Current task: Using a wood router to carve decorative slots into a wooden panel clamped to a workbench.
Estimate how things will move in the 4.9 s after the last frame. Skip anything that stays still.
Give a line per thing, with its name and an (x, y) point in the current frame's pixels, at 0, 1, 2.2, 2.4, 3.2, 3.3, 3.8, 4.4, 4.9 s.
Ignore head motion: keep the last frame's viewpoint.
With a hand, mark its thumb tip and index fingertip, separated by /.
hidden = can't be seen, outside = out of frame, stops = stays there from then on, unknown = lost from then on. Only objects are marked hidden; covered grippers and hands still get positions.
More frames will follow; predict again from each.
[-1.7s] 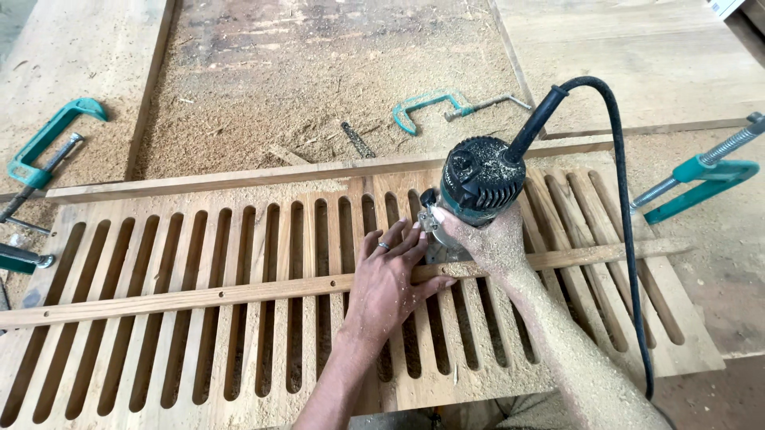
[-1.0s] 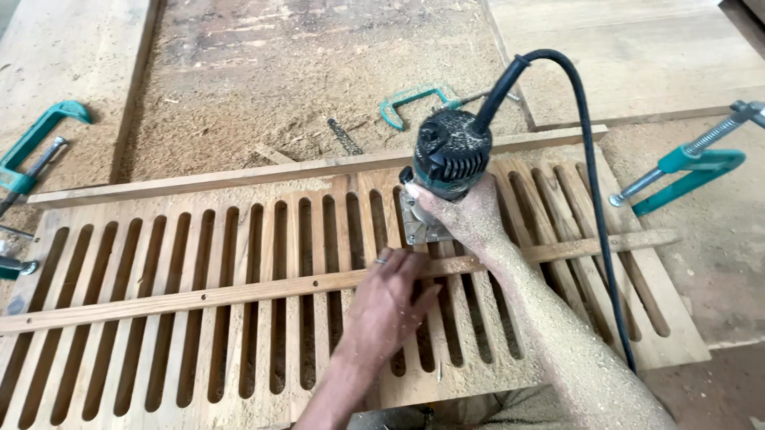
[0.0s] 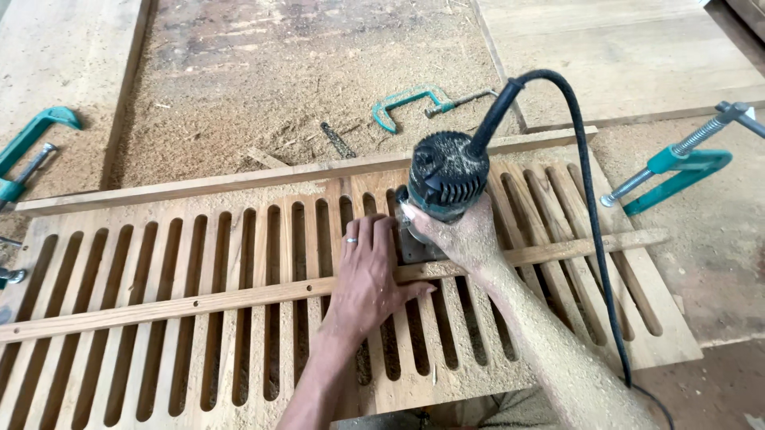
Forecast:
teal and black corded trim router: (441, 191) (444, 155) (456, 190) (456, 194) (444, 181) (440, 165) (438, 138) stops
left hand: (430, 297)/(398, 227) (409, 290)/(392, 269) (414, 289)/(404, 211) (412, 290)/(404, 213) (415, 291)/(397, 203) (417, 292)/(392, 195) (418, 293)/(386, 194) (418, 289)/(389, 193) (419, 290)/(396, 195)
right hand: (397, 207)/(424, 175) (399, 187)/(422, 150) (412, 211)/(418, 186) (414, 215)/(419, 192) (395, 200)/(423, 164) (395, 185)/(422, 153) (394, 156)/(424, 121) (393, 156)/(425, 121) (394, 160)/(405, 137)

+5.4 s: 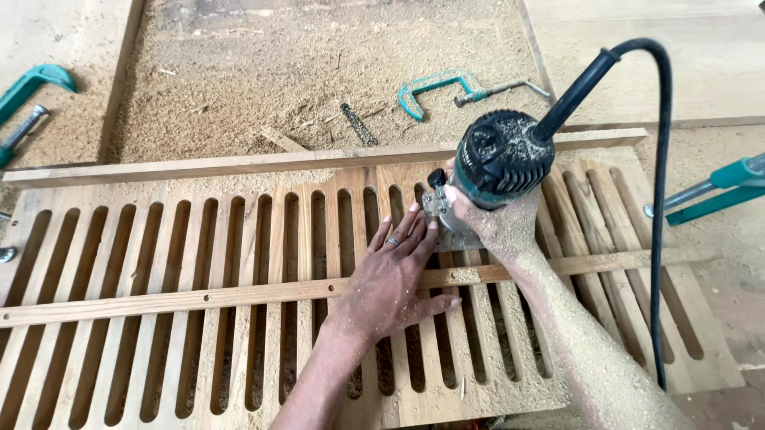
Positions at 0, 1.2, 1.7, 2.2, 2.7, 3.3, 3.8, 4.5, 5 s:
teal and black corded trim router: (490, 176) (473, 167) (464, 134) (475, 137) (484, 182) (469, 141) (465, 130) (472, 121) (482, 116)
left hand: (457, 307)/(437, 224) (435, 245)/(433, 213) (429, 211)/(428, 183) (440, 217)/(434, 188) (443, 259)/(443, 227) (443, 237)/(436, 219) (439, 224)/(439, 211) (369, 175)/(373, 173) (354, 175)/(361, 167)
right hand: (439, 190)/(448, 167) (433, 198)/(448, 150) (414, 157)/(442, 120) (423, 173)/(446, 138) (423, 197)/(453, 161) (426, 140)/(453, 120) (428, 122)/(446, 109) (425, 108)/(442, 107) (428, 97)/(457, 96)

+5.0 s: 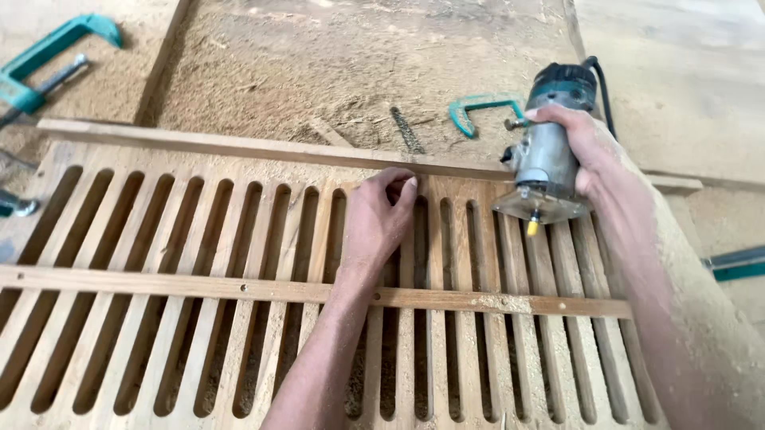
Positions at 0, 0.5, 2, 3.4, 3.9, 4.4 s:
teal and black corded trim router: (551, 146) (545, 147) (547, 147) (520, 167) (493, 159) (503, 158)
left hand: (411, 183)/(417, 177) (413, 188)/(418, 176) (415, 193)/(416, 183) (455, 217)/(453, 215) (490, 231)/(462, 224) (492, 251)/(460, 229)
right hand: (502, 117)/(523, 121) (513, 112)/(519, 118) (533, 116)/(535, 120) (475, 144)/(490, 147) (459, 134)/(464, 140) (458, 134)/(477, 127)

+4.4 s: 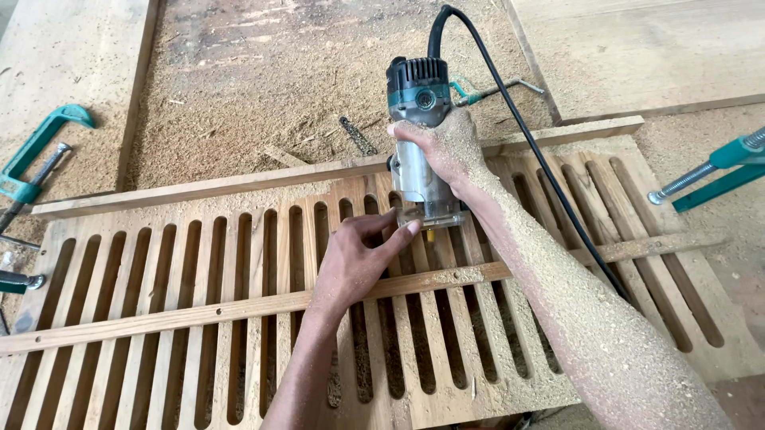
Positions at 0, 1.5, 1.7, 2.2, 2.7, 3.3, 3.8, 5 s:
teal and black corded trim router: (422, 141) (428, 159) (431, 163) (434, 173) (437, 166) (438, 150) (437, 137) (438, 136)
left hand: (420, 227)/(401, 214) (414, 256)/(393, 220) (413, 260)/(393, 221) (411, 266)/(392, 221) (413, 258)/(391, 215) (410, 240)/(394, 201) (406, 223)/(395, 190) (409, 220)/(396, 185)
right hand: (379, 129)/(402, 117) (391, 166)/(413, 139) (389, 173)/(411, 145) (397, 192)/(418, 158) (389, 194)/(421, 148) (391, 179)/(426, 135) (389, 160)/(427, 118) (398, 162)/(416, 130)

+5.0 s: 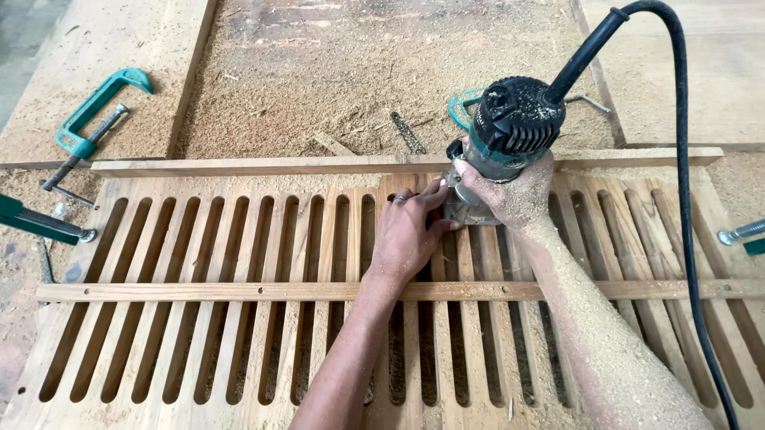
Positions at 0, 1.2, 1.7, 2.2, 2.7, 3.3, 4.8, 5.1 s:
teal and black corded trim router: (503, 142) (500, 149) (503, 162) (501, 165) (502, 175) (501, 169) (507, 186) (501, 166)
left hand: (459, 224)/(449, 187) (452, 197)/(450, 173) stops
right hand: (456, 163)/(480, 133) (449, 167)/(475, 135) (444, 182)/(490, 140) (444, 185)/(491, 143) (449, 193)/(483, 156) (454, 186)/(488, 152) (449, 203)/(481, 169) (453, 186)/(489, 151)

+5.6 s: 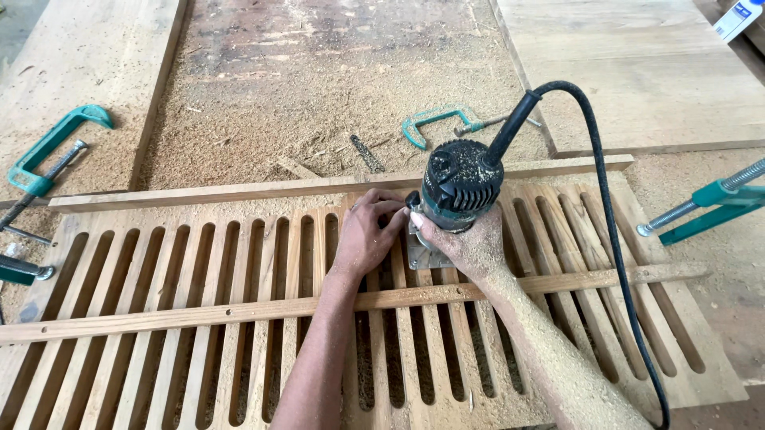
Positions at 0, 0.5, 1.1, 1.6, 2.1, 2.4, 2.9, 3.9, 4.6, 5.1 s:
teal and black corded trim router: (455, 197) (458, 213) (452, 188) (449, 200) (455, 218) (459, 221) (456, 218) (454, 223) (454, 213) (453, 207)
left hand: (408, 211)/(411, 212) (406, 213)/(406, 224) (481, 327)/(481, 282) (432, 327)/(396, 240) (441, 325)/(412, 223) (437, 326)/(417, 231) (437, 321)/(414, 232) (439, 316)/(413, 239) (438, 316)/(414, 230) (438, 318)/(412, 226)
right hand: (410, 216)/(436, 186) (408, 232)/(440, 196) (414, 213)/(426, 200) (415, 218)/(428, 201) (422, 239)/(429, 222) (426, 243)/(443, 222) (415, 243)/(445, 204) (407, 244)/(430, 213) (413, 231)/(435, 199) (412, 227)/(445, 190)

